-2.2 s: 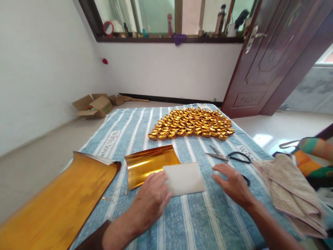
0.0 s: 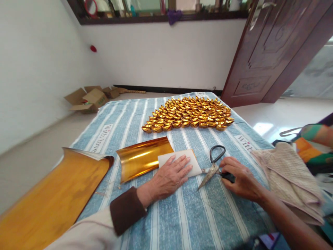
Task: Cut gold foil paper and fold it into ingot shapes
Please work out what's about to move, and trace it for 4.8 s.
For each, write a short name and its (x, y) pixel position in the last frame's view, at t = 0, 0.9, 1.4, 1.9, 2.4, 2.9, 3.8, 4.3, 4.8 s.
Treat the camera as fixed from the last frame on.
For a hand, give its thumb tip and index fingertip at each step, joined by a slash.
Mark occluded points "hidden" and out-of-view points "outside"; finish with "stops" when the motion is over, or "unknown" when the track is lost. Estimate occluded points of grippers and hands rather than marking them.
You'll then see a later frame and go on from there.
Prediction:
black-handled scissors: (215, 169) (212, 162) (211, 162) (212, 163) (213, 165) (212, 167) (211, 167) (213, 169) (209, 167)
white-backed gold foil sheet: (180, 165) (182, 158) stops
left hand: (186, 179)/(191, 168) (190, 167)/(193, 156) stops
right hand: (225, 176)/(223, 177) (219, 168)/(219, 170) (217, 168)/(216, 169) (217, 168)/(216, 172) (219, 171)/(218, 175) (218, 172)/(217, 176) (217, 172)/(216, 176) (219, 173)/(218, 177) (214, 171)/(213, 176)

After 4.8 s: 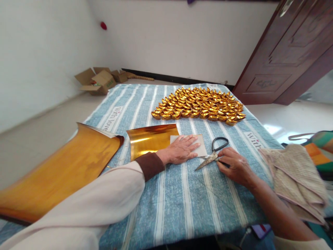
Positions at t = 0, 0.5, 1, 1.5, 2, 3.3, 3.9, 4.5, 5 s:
black-handled scissors: (214, 157) (215, 159) (213, 159) (213, 159) (208, 157) (203, 159) (200, 159) (200, 161) (199, 162)
right hand: (218, 161)/(217, 165) (220, 163)/(218, 168) (217, 164)/(216, 169) (217, 164)/(216, 169) (213, 162)/(213, 167) (209, 164)/(210, 170) (206, 163)/(207, 170) (205, 166)/(206, 173) (204, 166)/(204, 173)

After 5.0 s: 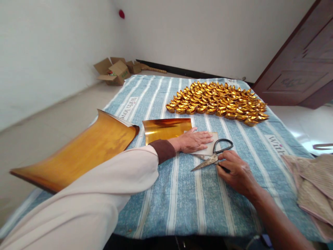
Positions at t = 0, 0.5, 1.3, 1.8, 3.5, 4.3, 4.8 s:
black-handled scissors: (215, 159) (212, 158) (216, 161) (242, 157) (257, 150) stops
white-backed gold foil sheet: (202, 143) (202, 143) (202, 143) (205, 143) (200, 159) (188, 126) (189, 137)
small white-backed gold foil piece: hidden hidden hidden hidden (204, 142) (254, 140) (194, 134)
left hand: (207, 147)/(214, 141) (207, 148)/(216, 141) (207, 147)/(214, 140) (206, 150)/(212, 138) (196, 125)/(193, 135) (180, 133)/(181, 129) (182, 132)/(183, 137)
right hand: (218, 163)/(218, 171) (215, 163)/(214, 170) (219, 167)/(218, 173) (245, 163)/(243, 166) (220, 144)/(220, 142) (266, 157)/(272, 152) (198, 145)/(198, 153)

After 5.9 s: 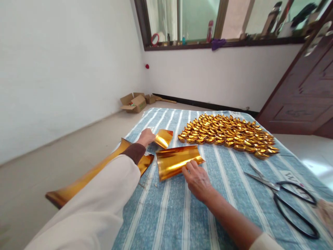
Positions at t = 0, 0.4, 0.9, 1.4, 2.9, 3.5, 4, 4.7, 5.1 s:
white-backed gold foil sheet: (175, 144) (164, 135) stops
white-backed gold foil sheet: (178, 161) (195, 184) (222, 202) (226, 183) (217, 172) stops
right hand: (187, 171)/(185, 173) (212, 181)/(206, 185) (233, 201)/(223, 198) (232, 197)/(229, 196) (228, 181)/(227, 187) (228, 181)/(227, 187) (229, 181)/(228, 188) (225, 182)/(228, 189) (222, 183)/(227, 189)

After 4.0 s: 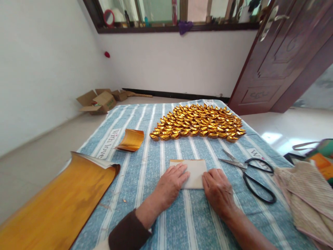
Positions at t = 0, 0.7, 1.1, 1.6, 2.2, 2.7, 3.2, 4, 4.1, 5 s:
black-handled scissors: (245, 167) (245, 167) (245, 167) (245, 167) (245, 167) (245, 167) (244, 164) (237, 172) (236, 173) (225, 180)
left hand: (181, 179)/(189, 175) (183, 181)/(190, 175) (189, 186)/(191, 174) (190, 186)/(191, 172) (182, 189)/(187, 172) (170, 192)/(181, 172) (177, 185)/(185, 166) (187, 176)/(194, 158) (187, 175)/(194, 157) (195, 191)/(200, 174)
right hand: (205, 175)/(205, 183) (201, 178)/(205, 184) (198, 179)/(204, 184) (194, 183)/(205, 183) (205, 184)/(208, 175) (211, 186)/(210, 175) (238, 171)/(240, 169) (246, 179)/(244, 181) (244, 180)/(243, 181) (236, 187)/(235, 192)

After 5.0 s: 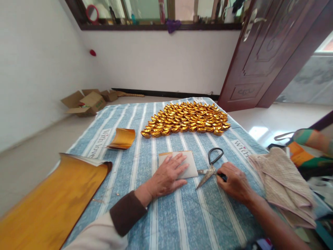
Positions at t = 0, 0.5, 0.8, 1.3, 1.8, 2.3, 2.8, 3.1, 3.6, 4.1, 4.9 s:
black-handled scissors: (212, 170) (205, 159) (204, 159) (205, 159) (206, 161) (210, 165) (208, 164) (205, 164) (207, 169) (202, 169) (201, 169)
white-backed gold foil sheet: (178, 165) (177, 156) (177, 157) (178, 157) hidden hidden hidden (179, 158) stops
left hand: (184, 181)/(188, 166) (186, 169)/(189, 157) (186, 166)/(188, 157) (186, 167)/(187, 155) unknown
right hand: (220, 174)/(219, 179) (210, 162)/(211, 166) (209, 162)/(210, 166) (209, 162)/(209, 167) (209, 164)/(210, 170) (213, 169)/(214, 176) (209, 167)/(211, 174) (207, 167)/(208, 174) (209, 173)/(211, 181) (204, 171)/(207, 180) (203, 172)/(206, 181)

